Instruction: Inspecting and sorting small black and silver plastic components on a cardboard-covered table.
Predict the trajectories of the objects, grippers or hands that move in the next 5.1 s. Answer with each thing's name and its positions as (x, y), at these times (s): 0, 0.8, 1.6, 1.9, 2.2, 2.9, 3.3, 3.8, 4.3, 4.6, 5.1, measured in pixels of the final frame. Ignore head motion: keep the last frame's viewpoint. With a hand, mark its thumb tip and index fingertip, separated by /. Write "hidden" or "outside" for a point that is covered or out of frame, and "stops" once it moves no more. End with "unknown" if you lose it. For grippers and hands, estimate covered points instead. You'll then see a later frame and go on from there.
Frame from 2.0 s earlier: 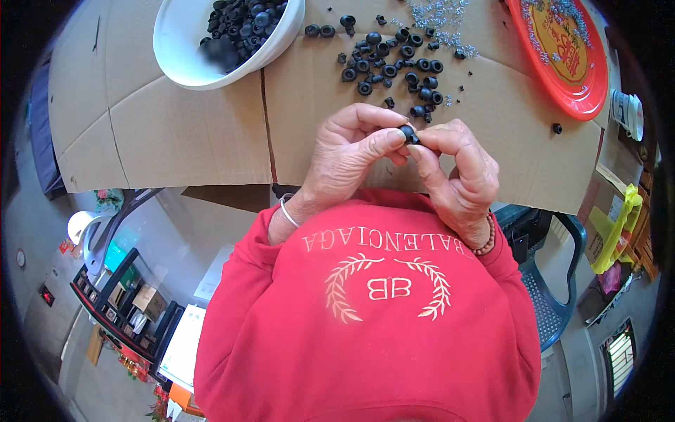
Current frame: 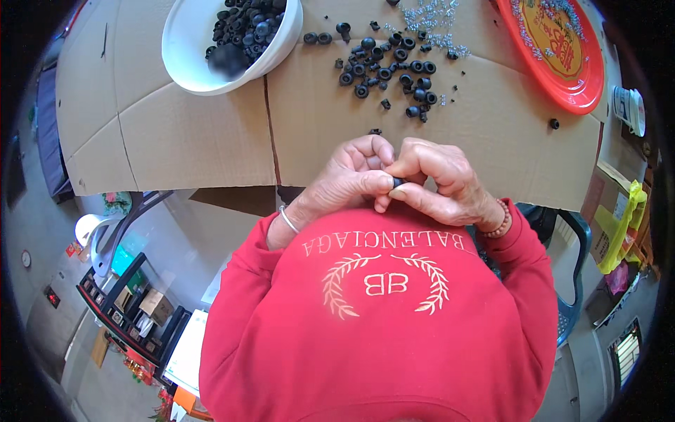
round black plastic cap: hidden hidden (401, 109) (406, 130) (401, 125) (394, 133) (388, 120) (378, 115) (387, 118) (394, 122) (392, 123)
small silver spring: hidden hidden (431, 116) (429, 119) (426, 122) (411, 136) (405, 133) (405, 132) (409, 128) (406, 130) (413, 128)
left hand: (388, 186)/(389, 160) (323, 62)/(315, 47) (401, 123)/(402, 101) (408, 141)/(410, 118) (402, 141)/(404, 116) (395, 148)/(392, 118) (380, 130)/(396, 108) (373, 123)/(378, 108) (368, 117)/(382, 102) (375, 118)/(391, 108) (377, 124)/(388, 102)
right hand: (398, 198)/(395, 179) (446, 107)/(448, 101) (436, 123)/(441, 114) (411, 132)/(418, 124) (431, 126)/(433, 115) (416, 141)/(419, 134) (413, 137)/(410, 129) (413, 135)/(412, 128) (414, 137)/(417, 126) (411, 138)/(417, 129) (418, 137)/(424, 128)

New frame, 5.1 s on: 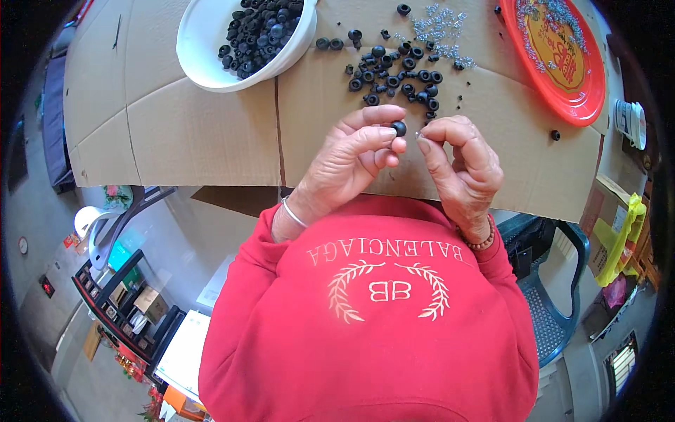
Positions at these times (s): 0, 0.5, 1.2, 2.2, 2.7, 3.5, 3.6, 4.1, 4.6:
round black plastic cap: (398, 129) (399, 130) (406, 139) (394, 139) (393, 125) (385, 121) (384, 121) (405, 135) (406, 142)
small black plastic plug: hidden hidden hidden hidden (414, 80) (430, 109) (434, 108) (431, 139) (418, 146)
left hand: (383, 129)/(394, 108) (379, 123)/(394, 112) (390, 136)/(400, 125) (383, 138)/(389, 123) (380, 124)/(386, 113) (372, 118)/(377, 107) (370, 117)/(376, 106) (387, 130)/(396, 118) (388, 139)/(398, 124)
right hand: (422, 143)/(429, 134) (423, 141)/(430, 136) (414, 148)/(421, 142) (420, 76)/(422, 69) (422, 84)/(423, 78) (436, 115)/(432, 97) (437, 117)/(436, 102) (434, 147)/(439, 136) (424, 152)/(431, 140)

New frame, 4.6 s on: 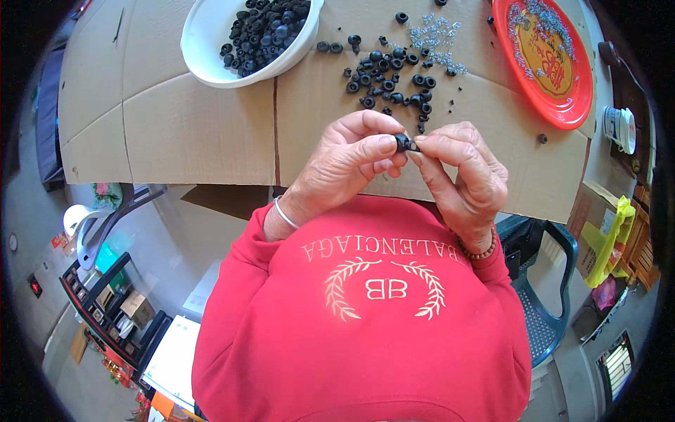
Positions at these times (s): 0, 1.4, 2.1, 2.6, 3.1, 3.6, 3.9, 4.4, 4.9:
round black plastic cap: (401, 142) (387, 195) (344, 142) hidden hidden hidden hidden hidden hidden
small silver spring: hidden hidden hidden hidden hidden hidden hidden (450, 80) (469, 76)
left hand: (384, 139)/(393, 125) (378, 190)/(387, 155) (338, 146)/(331, 118) (301, 52)/(290, 30) (407, 91)/(411, 71) (417, 87)/(417, 73) (412, 89)/(413, 78) (417, 96)/(426, 77) (389, 145)/(393, 124)
right hand: (418, 153)/(425, 140) (391, 207)/(387, 187) (427, 136)/(430, 120) (452, 93)/(453, 82) (453, 93)/(453, 78) (439, 89)/(441, 77) (450, 84)/(454, 74) (455, 83)/(459, 75) (469, 79)/(473, 72)

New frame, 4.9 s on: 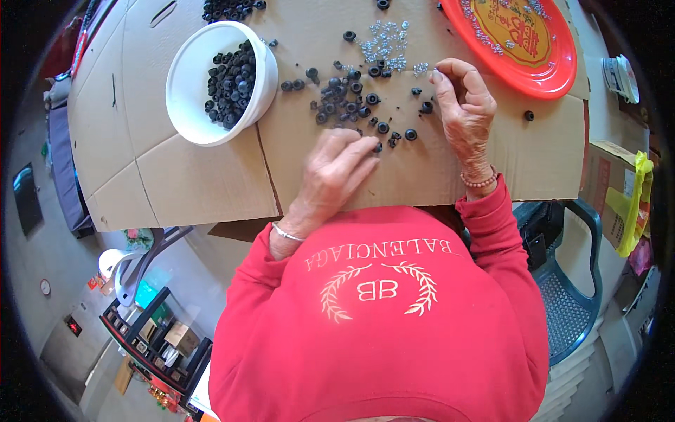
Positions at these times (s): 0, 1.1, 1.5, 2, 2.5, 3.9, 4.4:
round black plastic cap: (377, 148) (373, 171) (377, 195) (375, 200) (369, 176) (377, 181) (378, 205)
small silver spring: (433, 72) (379, 173) hidden hidden hidden hidden hidden
small black plastic plug: hidden hidden hidden hidden hidden (385, 183) (383, 209)
left hand: (372, 161)/(368, 141) (367, 180)/(373, 162) (371, 200)/(377, 192) (370, 203)/(375, 201) (361, 175)/(368, 175) (370, 181)/(376, 179) (373, 208)/(377, 202)
right hand: (434, 75)/(437, 67) (387, 176)/(387, 169) (383, 204)/(381, 190) (411, 158)/(411, 144) (421, 93)/(415, 84) (388, 185)/(391, 179) (384, 220)/(377, 198)

